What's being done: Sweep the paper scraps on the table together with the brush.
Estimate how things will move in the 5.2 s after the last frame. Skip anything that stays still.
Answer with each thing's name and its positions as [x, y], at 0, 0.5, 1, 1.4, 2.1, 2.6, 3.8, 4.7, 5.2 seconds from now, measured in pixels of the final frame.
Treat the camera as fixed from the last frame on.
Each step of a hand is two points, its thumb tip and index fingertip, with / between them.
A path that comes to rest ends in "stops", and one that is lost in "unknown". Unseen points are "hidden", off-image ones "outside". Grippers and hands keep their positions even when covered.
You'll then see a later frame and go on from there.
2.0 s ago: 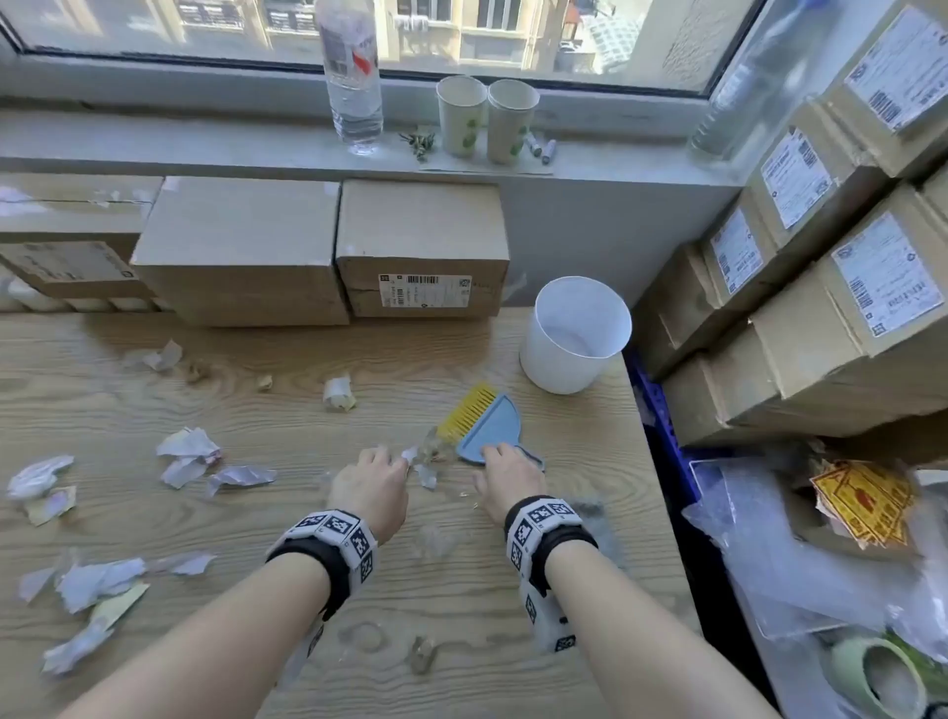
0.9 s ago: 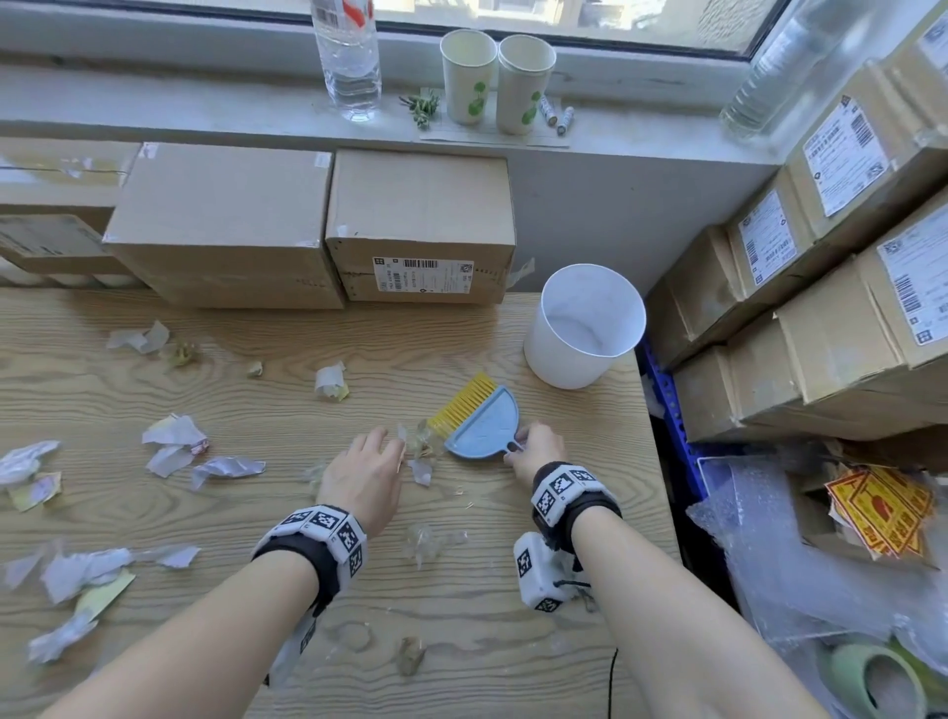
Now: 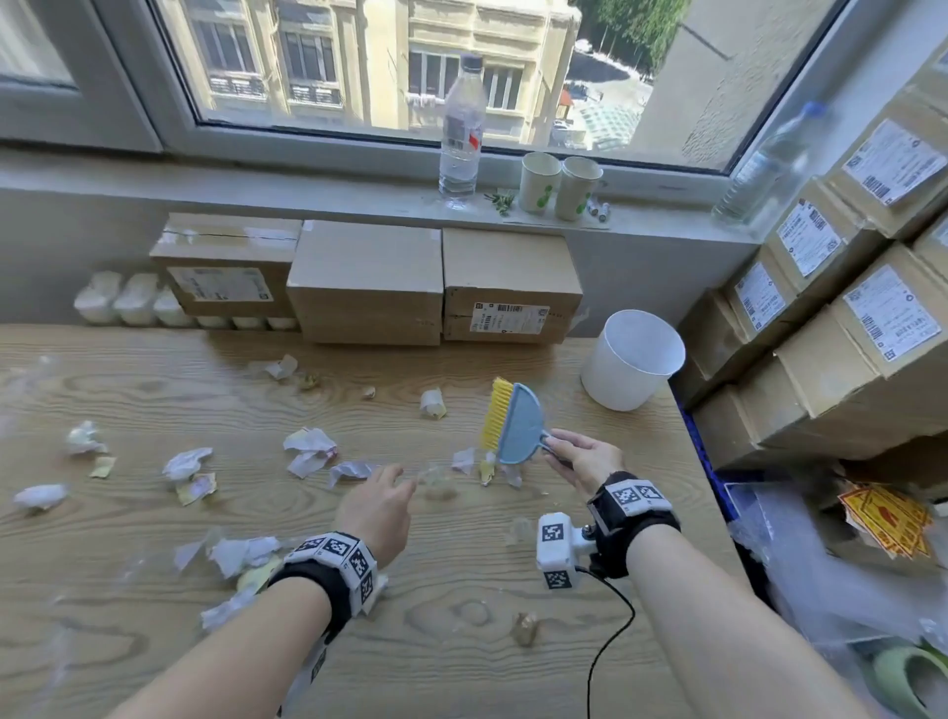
blue hand brush with yellow bristles: [514, 422] [371, 459] [246, 462] [122, 456] outside [17, 472] [86, 490] [201, 457] [229, 358]
left hand: [400, 499]/[411, 480] [272, 546]/[283, 523] [161, 555]/[161, 549] [40, 544]/[50, 541] outside outside outside [115, 571]/[132, 560] [140, 476]/[158, 472]
right hand: [546, 444]/[546, 437] [413, 474]/[413, 465] [294, 466]/[293, 454] [175, 453]/[172, 448] [30, 465]/[27, 461] [75, 472]/[81, 466] [147, 491]/[137, 484] [256, 466]/[236, 444] [256, 369]/[256, 348]

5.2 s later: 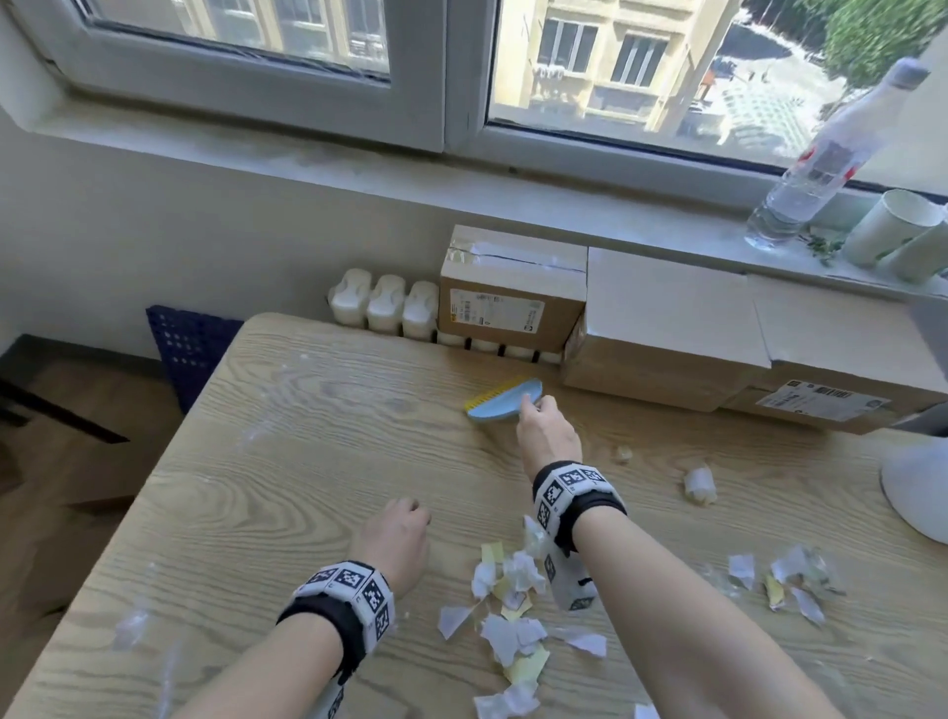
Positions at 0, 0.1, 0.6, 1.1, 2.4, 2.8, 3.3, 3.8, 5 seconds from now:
blue hand brush with yellow bristles: [502, 400] [505, 403] [526, 458] [561, 508] [613, 535] [460, 594] [518, 609] [539, 649] [664, 537]
bunch of crumpled paper scraps: [511, 600] [511, 600] [511, 600] [511, 600] [511, 600] [511, 600] [569, 601] [587, 586] [587, 586]
left hand: [418, 522]/[424, 513] [419, 515]/[425, 509] [425, 528]/[430, 520] [449, 557]/[456, 549] [433, 602]/[442, 585] [374, 663]/[380, 644] [377, 704]/[383, 682] outside [522, 664]/[516, 643]
right hand: [534, 421]/[527, 391] [537, 422]/[527, 404] [549, 498]/[555, 489] [590, 559]/[597, 555] [669, 567]/[663, 565] [507, 581]/[507, 580] [558, 595]/[565, 591] [589, 634]/[590, 635] [716, 527]/[702, 515]

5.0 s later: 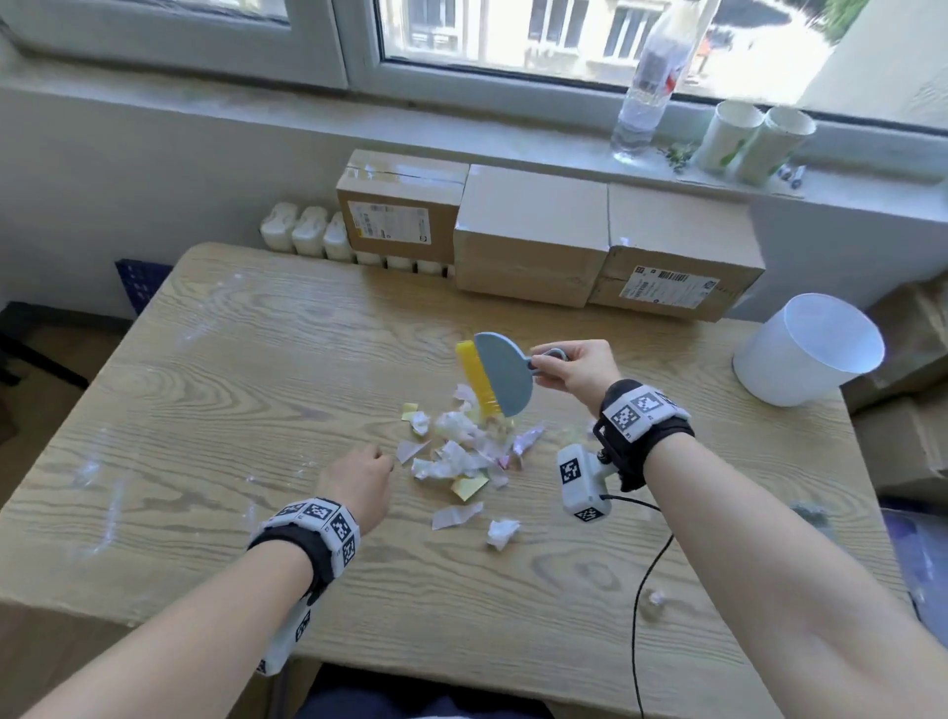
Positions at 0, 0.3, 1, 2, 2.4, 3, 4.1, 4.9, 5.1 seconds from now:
blue hand brush with yellow bristles: [498, 374] [517, 316] [490, 386] [548, 392] [630, 376] [670, 434] [708, 519] [697, 505] [716, 559]
left hand: [383, 471]/[387, 465] [423, 416]/[422, 413] [411, 418]/[413, 415] [459, 462]/[467, 454] [493, 482]/[504, 473] [526, 493]/[532, 490] [528, 518]/[531, 514] [531, 524]/[538, 521] [544, 539]/[550, 533]
right hand: [534, 360]/[530, 357] [539, 323]/[529, 316] [494, 445]/[477, 418] [553, 418]/[535, 387] [626, 417]/[614, 419] [662, 466]/[648, 467] [691, 536]/[679, 523] [700, 534]/[692, 520] [720, 587]/[713, 565]

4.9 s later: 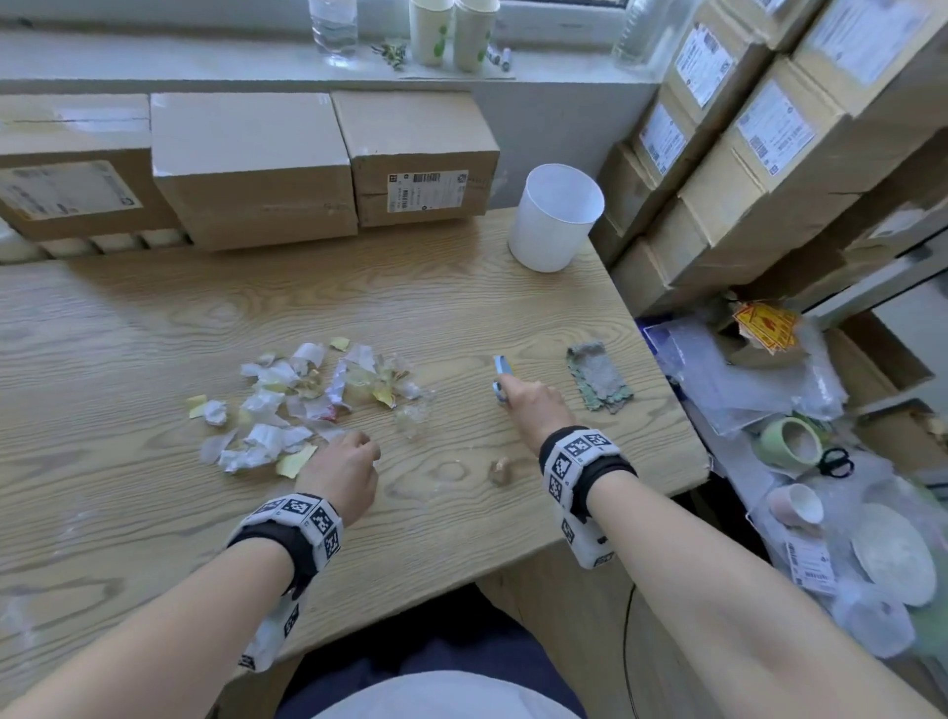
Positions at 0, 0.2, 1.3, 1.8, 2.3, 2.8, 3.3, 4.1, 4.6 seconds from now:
blue hand brush with yellow bristles: [502, 375] [530, 412] [484, 347] [486, 339] [379, 353] [459, 367] [424, 360] [432, 367] [505, 421]
left hand: [368, 458]/[378, 453] [385, 465]/[393, 458] [353, 446]/[363, 434] [353, 438]/[360, 425] [311, 464]/[314, 456] [323, 452]/[330, 449] [317, 467]/[322, 457] [343, 464]/[349, 452] [313, 499]/[321, 484]
right hand: [510, 398]/[503, 390] [538, 432]/[530, 418] [499, 369]/[486, 361] [495, 360]/[480, 353] [371, 377]/[378, 363] [450, 383]/[455, 359] [424, 370]/[426, 352] [428, 362]/[430, 354] [503, 426]/[507, 414]

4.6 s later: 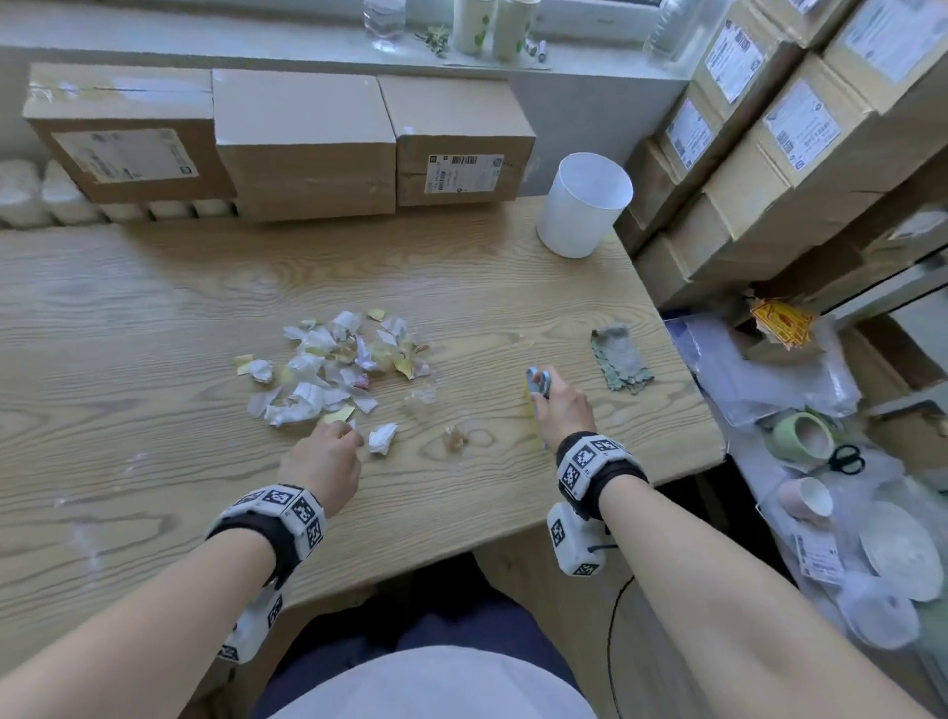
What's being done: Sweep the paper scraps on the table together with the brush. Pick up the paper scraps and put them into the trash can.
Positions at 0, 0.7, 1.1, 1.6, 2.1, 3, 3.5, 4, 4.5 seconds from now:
blue hand brush with yellow bristles: [535, 388] [411, 394] [443, 424] [357, 430] [334, 456] [455, 380] [414, 331] [456, 334] [491, 358]
left hand: [353, 451]/[359, 440] [297, 482]/[307, 472] [292, 475]/[304, 462] [265, 504]/[274, 495] [225, 492]/[236, 476] [289, 454]/[300, 443] [305, 448]/[312, 441] [328, 407]/[336, 398] [378, 401]/[382, 396]
right hand: [534, 392]/[537, 382] [399, 387]/[408, 382] [428, 392]/[451, 394] [342, 398]/[369, 401] [304, 416]/[336, 421] [452, 345]/[460, 355] [416, 326]/[420, 339] [468, 341]/[454, 326] [492, 387]/[477, 382]

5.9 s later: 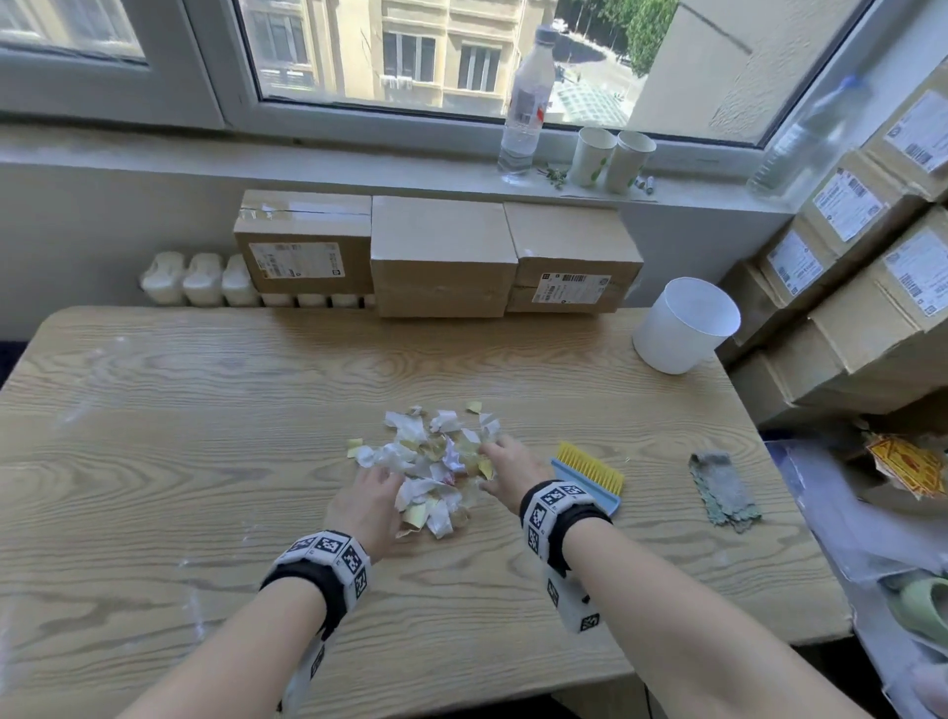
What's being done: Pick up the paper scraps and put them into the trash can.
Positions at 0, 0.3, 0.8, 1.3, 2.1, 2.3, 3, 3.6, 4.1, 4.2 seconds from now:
bunch of crumpled paper scraps: [430, 463] [426, 463] [430, 455] [430, 457] [568, 370] [653, 320] [700, 298] [697, 324] stops
left hand: [393, 502]/[403, 472] [401, 479]/[405, 435] [387, 466]/[419, 440] [394, 460]/[403, 460] [510, 380]/[521, 385] [598, 336]/[604, 340] [695, 299]/[698, 282] [696, 315]/[697, 289] [642, 329]/[631, 314] [613, 340]/[603, 330]
right hand: [480, 478]/[481, 448] [469, 466]/[455, 429] [466, 460]/[448, 440] [472, 450]/[456, 437] [596, 377]/[583, 370] [680, 328]/[667, 324] [713, 306]/[700, 295] [714, 316]/[708, 290] [671, 332]/[667, 315] [643, 343]/[638, 323]

